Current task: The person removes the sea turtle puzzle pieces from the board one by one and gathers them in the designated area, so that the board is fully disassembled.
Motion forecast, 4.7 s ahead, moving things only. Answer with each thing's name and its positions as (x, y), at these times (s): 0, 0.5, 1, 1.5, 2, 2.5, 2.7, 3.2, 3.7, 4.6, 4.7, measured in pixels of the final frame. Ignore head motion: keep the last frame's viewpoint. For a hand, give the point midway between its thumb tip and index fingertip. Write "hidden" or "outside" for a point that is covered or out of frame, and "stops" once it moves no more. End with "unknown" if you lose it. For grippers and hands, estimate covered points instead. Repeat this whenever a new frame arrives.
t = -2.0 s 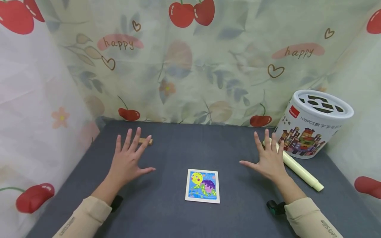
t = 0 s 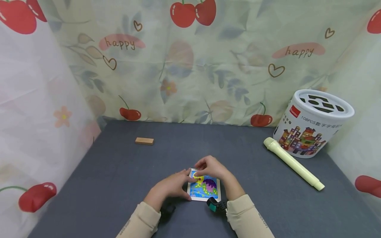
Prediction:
blue and yellow corner puzzle piece: (195, 175) (195, 176) (195, 176) (195, 175) (196, 175) (195, 174) (196, 175) (202, 170) (220, 168) (230, 167) (230, 168)
right hand: (194, 169) (194, 172) (194, 172) (194, 172) (195, 170) (196, 169) (196, 169) (203, 165) (219, 162) (229, 163) (229, 163)

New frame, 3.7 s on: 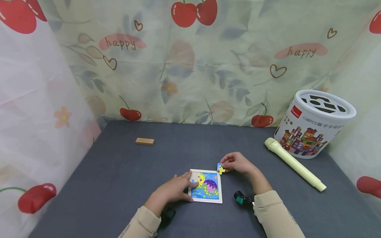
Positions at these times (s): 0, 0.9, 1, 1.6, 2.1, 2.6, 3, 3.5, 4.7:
blue and yellow corner puzzle piece: (221, 169) (231, 168) stops
right hand: (220, 163) (230, 164) (230, 164) (230, 165) (230, 164) (222, 163) (209, 165) (203, 170) (201, 172)

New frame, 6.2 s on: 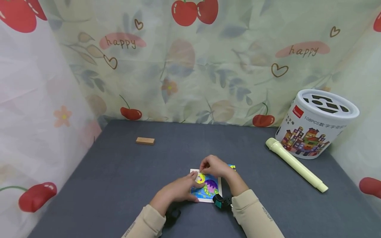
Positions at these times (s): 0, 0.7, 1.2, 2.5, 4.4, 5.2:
blue puzzle piece with yellow tab: (202, 177) (202, 176) (203, 175) (227, 170) (243, 169) (243, 170)
right hand: (201, 170) (204, 171) (206, 172) (227, 165) (242, 165) (241, 165)

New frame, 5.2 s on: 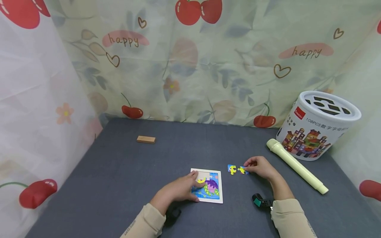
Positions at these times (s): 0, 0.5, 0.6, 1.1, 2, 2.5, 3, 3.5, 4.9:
right hand: (242, 165) (240, 163) (238, 163) (223, 164) (211, 170) stops

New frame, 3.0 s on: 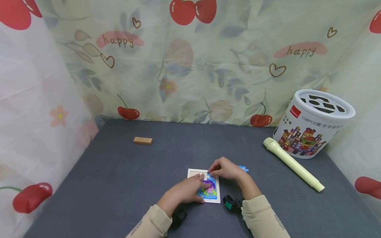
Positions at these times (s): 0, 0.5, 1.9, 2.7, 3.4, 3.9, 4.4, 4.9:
blue corner puzzle piece with purple tab: (211, 177) (211, 177) (211, 177) (211, 176) (211, 175) (218, 172) (236, 169) (250, 168)
right hand: (208, 172) (208, 172) (209, 172) (209, 170) (211, 171) (217, 168) (235, 164) (248, 163)

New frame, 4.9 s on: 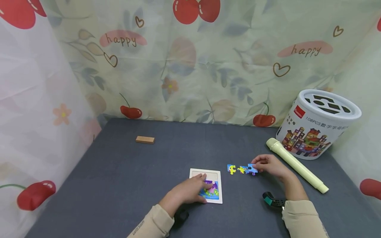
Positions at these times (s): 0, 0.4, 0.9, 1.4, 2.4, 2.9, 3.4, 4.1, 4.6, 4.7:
right hand: (250, 163) (254, 163) (254, 165) (254, 166) (254, 166) (254, 166) (250, 164) (230, 165) (214, 168) (210, 170)

